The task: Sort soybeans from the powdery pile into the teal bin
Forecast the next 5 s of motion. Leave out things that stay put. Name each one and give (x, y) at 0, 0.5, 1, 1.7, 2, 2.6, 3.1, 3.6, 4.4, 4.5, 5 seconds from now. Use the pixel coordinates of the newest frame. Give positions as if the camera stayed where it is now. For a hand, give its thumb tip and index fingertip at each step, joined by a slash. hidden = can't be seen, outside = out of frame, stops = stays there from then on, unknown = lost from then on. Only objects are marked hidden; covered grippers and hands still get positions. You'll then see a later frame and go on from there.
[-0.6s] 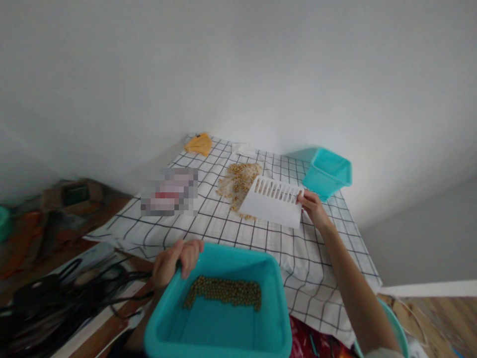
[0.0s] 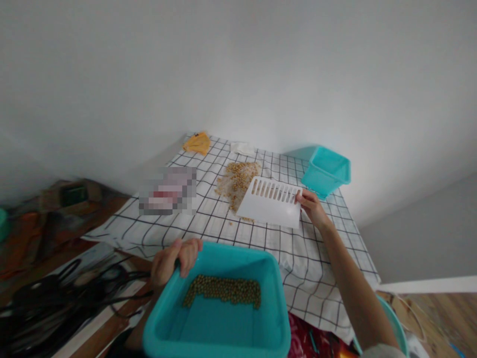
white slotted plastic scraper: (271, 201) (271, 202) (270, 204) (269, 208) (270, 208) (269, 211) (269, 211) (268, 207) (264, 207) (263, 208) (266, 211)
teal bin with soybeans: (221, 303) (221, 304) (221, 304) (221, 304) (221, 304) (221, 304) (221, 304) (221, 305) (220, 314) stops
left hand: (179, 239)/(181, 279) (179, 239)/(181, 280) (179, 240)/(181, 280) (179, 238)/(181, 278) (178, 239)/(181, 279) (178, 239)/(181, 279) (179, 239)/(182, 280) (178, 239)/(181, 279) (182, 250)/(180, 293) (186, 252)/(182, 295) (188, 253)/(183, 295)
right hand: (296, 198)/(298, 204) (295, 198)/(297, 205) (296, 199)/(298, 206) (294, 201)/(297, 208) (294, 202)/(296, 209) (294, 204)/(295, 211) (294, 203)/(295, 210) (292, 201)/(294, 208) (290, 202)/(290, 209) (288, 204)/(289, 210) (292, 205)/(290, 210)

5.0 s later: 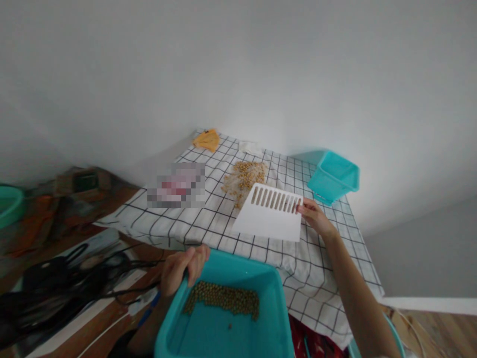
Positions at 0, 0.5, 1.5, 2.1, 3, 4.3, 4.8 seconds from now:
white slotted plastic scraper: (271, 212) (286, 190) (294, 186) (288, 186) (281, 188) (274, 194) (273, 197)
teal bin with soybeans: (222, 311) (225, 300) stops
left hand: (193, 247)/(186, 288) (189, 230)/(186, 270) stops
right hand: (297, 208)/(295, 213) (309, 193)/(309, 200) (312, 191)/(311, 195) (305, 192)/(302, 195) (303, 195)/(301, 200) (300, 198)/(297, 203) (298, 200)/(295, 204)

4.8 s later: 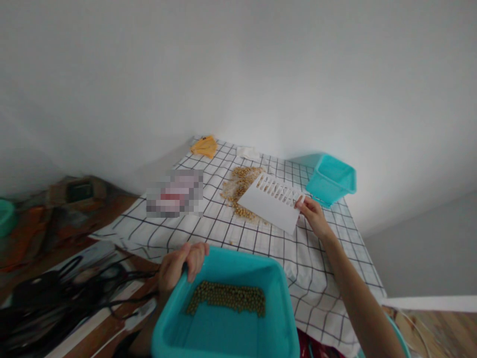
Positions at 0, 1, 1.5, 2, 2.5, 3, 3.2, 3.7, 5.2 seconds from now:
white slotted plastic scraper: (273, 202) (270, 205) (268, 208) (268, 210) (268, 211) (269, 213) (281, 191) (178, 140) (265, 245)
teal bin with soybeans: (225, 309) (226, 309) (226, 310) (226, 309) (225, 310) (207, 324) (198, 322) (211, 311) (213, 317)
left hand: (189, 242)/(188, 283) (188, 242)/(188, 283) (188, 242)/(187, 282) (189, 243)/(188, 284) (189, 243)/(188, 284) (165, 252)/(157, 298) (154, 247)/(148, 292) (164, 248)/(162, 289) unknown
right hand: (297, 204)/(295, 209) (295, 206)/(294, 212) (294, 207)/(293, 214) (294, 209)/(293, 215) (294, 210)/(292, 216) (293, 211)/(289, 214) (303, 194)/(296, 195) (203, 157)/(201, 160) (292, 231)/(285, 234)

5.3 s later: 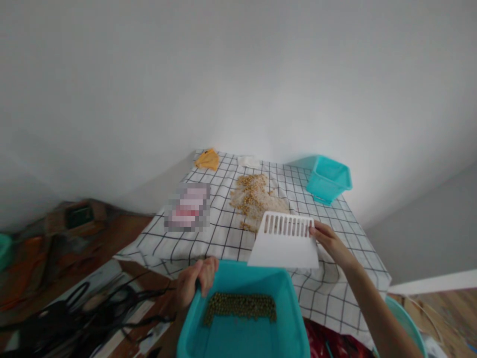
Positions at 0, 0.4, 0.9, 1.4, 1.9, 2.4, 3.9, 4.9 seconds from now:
white slotted plastic scraper: (285, 241) (302, 233) (280, 216) (277, 192) (266, 206) (265, 206) (265, 212) (262, 218)
teal bin with soybeans: (241, 315) (243, 316) (248, 304) (248, 295) (248, 289) (250, 294) (250, 297) (247, 298)
left hand: (201, 260)/(202, 298) (201, 260)/(202, 298) (210, 238)/(210, 276) (209, 236)/(209, 274) (207, 232)/(208, 269) (211, 235)/(213, 272) (212, 238)/(215, 275) (209, 238)/(211, 276)
right hand: (310, 228)/(303, 230) (328, 231)/(328, 238) (303, 210)/(299, 215) (299, 192)/(298, 198) (288, 199)/(290, 207) (287, 200)/(288, 207) (287, 204)/(287, 210) (283, 208)/(286, 216)

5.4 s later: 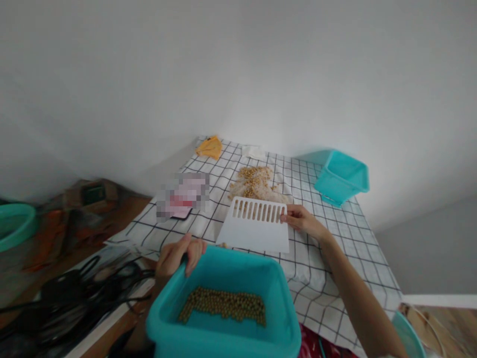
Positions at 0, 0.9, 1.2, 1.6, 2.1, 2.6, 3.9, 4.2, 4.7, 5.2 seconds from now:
white slotted plastic scraper: (256, 225) (262, 219) (258, 224) (263, 209) (262, 206) (262, 208) (263, 221) (281, 191) (322, 183) (314, 186)
teal bin with soybeans: (224, 305) (223, 305) (224, 305) (227, 306) (239, 309) (247, 308) stops
left hand: (191, 234)/(186, 275) (190, 234)/(186, 277) (191, 236)/(187, 276) (193, 235)/(190, 276) (202, 237)/(201, 278) (212, 234)/(209, 275) stops
right hand: (280, 218)/(282, 223) (288, 211)/(289, 217) (281, 216)/(284, 221) (287, 207)/(289, 213) (288, 205)/(289, 211) (287, 205)/(288, 211) (290, 214)/(289, 218) (308, 194)/(306, 200) (324, 190)/(319, 191) (327, 187)/(312, 186)

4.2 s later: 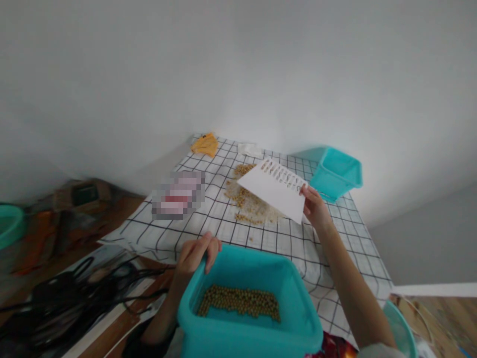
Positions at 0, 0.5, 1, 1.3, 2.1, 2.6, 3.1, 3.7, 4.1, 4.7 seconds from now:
white slotted plastic scraper: (277, 188) (317, 179) (309, 182) (286, 191) (272, 224) (270, 226) (269, 226) (279, 204) (275, 209) (273, 211)
teal bin with soybeans: (245, 302) (245, 302) (245, 303) (245, 303) (245, 303) (244, 302) (245, 302) (245, 303) (242, 302) (233, 300)
left hand: (211, 232)/(207, 271) (211, 231)/(207, 270) (211, 232)/(206, 272) (211, 232)/(208, 271) (210, 232)/(209, 271) (209, 233)/(208, 272) (208, 233)/(207, 273) (210, 232)/(208, 272) (207, 232)/(205, 272) (200, 231)/(195, 270)
right hand: (303, 190)/(301, 196) (319, 185)/(314, 188) (321, 183)/(308, 182) (301, 190)/(297, 188) (285, 207)/(286, 215) (280, 208)/(284, 216) (283, 208)/(286, 217) (297, 190)/(296, 199) (291, 194)/(292, 202) (290, 196)/(290, 203)

